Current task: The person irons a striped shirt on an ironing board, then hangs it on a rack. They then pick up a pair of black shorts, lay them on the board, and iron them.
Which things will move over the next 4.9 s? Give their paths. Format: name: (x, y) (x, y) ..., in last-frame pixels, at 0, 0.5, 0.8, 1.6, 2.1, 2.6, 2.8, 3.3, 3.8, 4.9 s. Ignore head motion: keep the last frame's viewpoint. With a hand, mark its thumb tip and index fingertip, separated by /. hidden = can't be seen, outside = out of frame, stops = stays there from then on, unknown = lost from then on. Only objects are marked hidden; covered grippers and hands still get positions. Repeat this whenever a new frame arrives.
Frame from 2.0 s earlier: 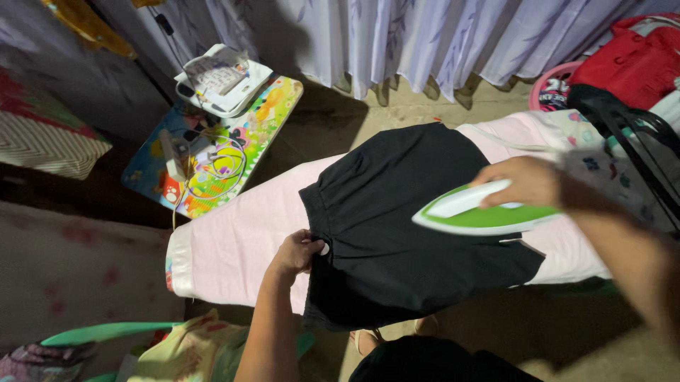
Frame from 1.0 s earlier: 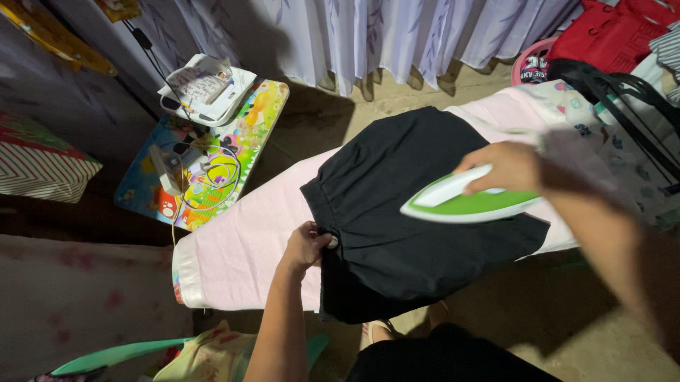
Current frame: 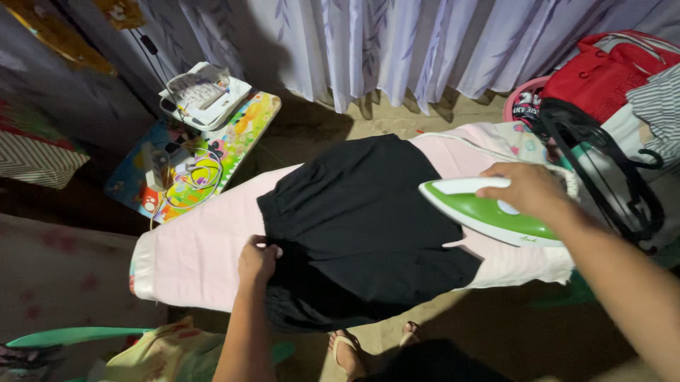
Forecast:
green and white iron: (494, 210) (529, 187) (521, 191) (513, 176) stops
black shorts: (359, 233) (360, 234) (361, 233) (364, 231) (370, 245) (374, 244) (375, 244) (370, 237) (379, 266) (378, 312)
left hand: (275, 249)/(266, 243) (276, 249)/(261, 244) (277, 254)/(270, 249) (282, 244)/(268, 231) (285, 252)/(288, 250) (279, 212)/(282, 218) (281, 213)/(286, 220) (273, 217)/(272, 216) (246, 239)/(247, 239) (242, 248)/(240, 257)
right hand: (480, 197)/(484, 178) (537, 150)/(532, 166) (532, 159)/(524, 170) (434, 216)/(436, 186) (455, 248)/(445, 225) (413, 172)/(428, 158) (411, 176)/(420, 168) (419, 149)/(423, 144) (494, 172)/(497, 164) (509, 191)/(520, 186)

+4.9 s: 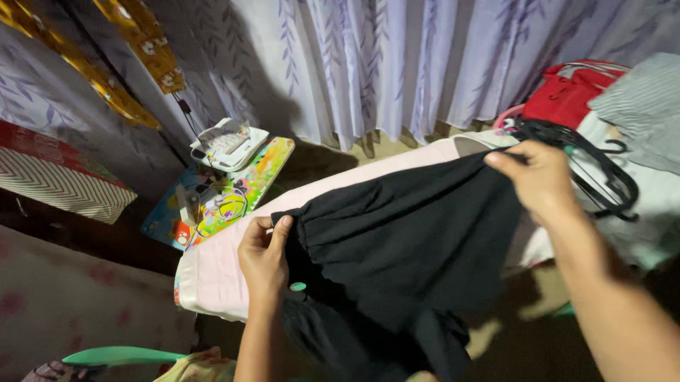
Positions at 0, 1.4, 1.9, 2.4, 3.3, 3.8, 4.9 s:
black shorts: (398, 265) (377, 215) (371, 216) (369, 225) (365, 230) (371, 232) (373, 224)
left hand: (286, 219)/(284, 228) (343, 180)/(334, 180) (348, 196)/(339, 185) (348, 201)/(336, 185) (298, 216)/(289, 224) (348, 208)/(337, 195) (419, 190)/(397, 173)
right hand: (488, 159)/(496, 155) (413, 163)/(410, 151) (352, 199)/(350, 186) (401, 189)/(416, 167) (435, 204)/(447, 205) (352, 214)/(352, 191) (500, 121)/(502, 117)

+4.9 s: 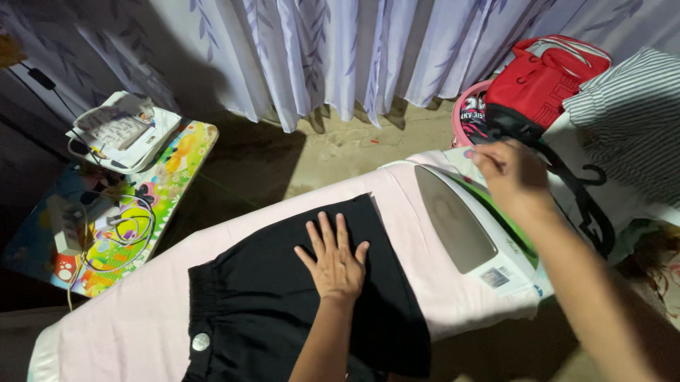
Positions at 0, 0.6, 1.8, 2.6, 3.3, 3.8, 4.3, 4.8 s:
green and white iron: (476, 228) (477, 225) (274, 269) (278, 264) (337, 233) (279, 262) (351, 248) (286, 288)
black shorts: (303, 297) (303, 297) (315, 305) (321, 313) (319, 309) (321, 311) (321, 309) (310, 316)
left hand: (365, 241)/(337, 214) (365, 232)/(346, 206) (214, 289)/(213, 296) (215, 291)/(211, 297) (210, 292)/(208, 297) (212, 292)/(207, 296) (211, 292)/(203, 296) (207, 297)/(198, 299)
right hand: (474, 160)/(477, 153) (477, 212)/(474, 194) (251, 271)/(253, 246) (252, 265)/(256, 242) (321, 227)/(325, 203) (254, 263)/(257, 237) (336, 242)/(338, 221) (255, 285)/(262, 262)

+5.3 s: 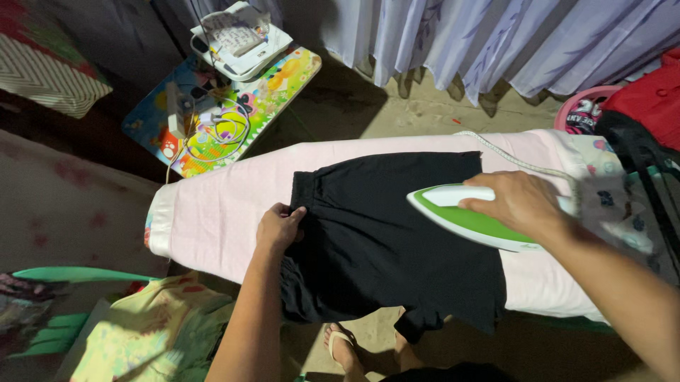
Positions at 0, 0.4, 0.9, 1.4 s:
green and white iron: (480, 218) (388, 211) (492, 203) (427, 190)
left hand: (304, 209)/(292, 214) (302, 211)/(293, 211) (298, 213)/(289, 215) (300, 195)/(285, 188)
right hand: (462, 208)/(468, 187) (358, 206)/(365, 190) (466, 180)/(484, 163) (400, 180)/(405, 164)

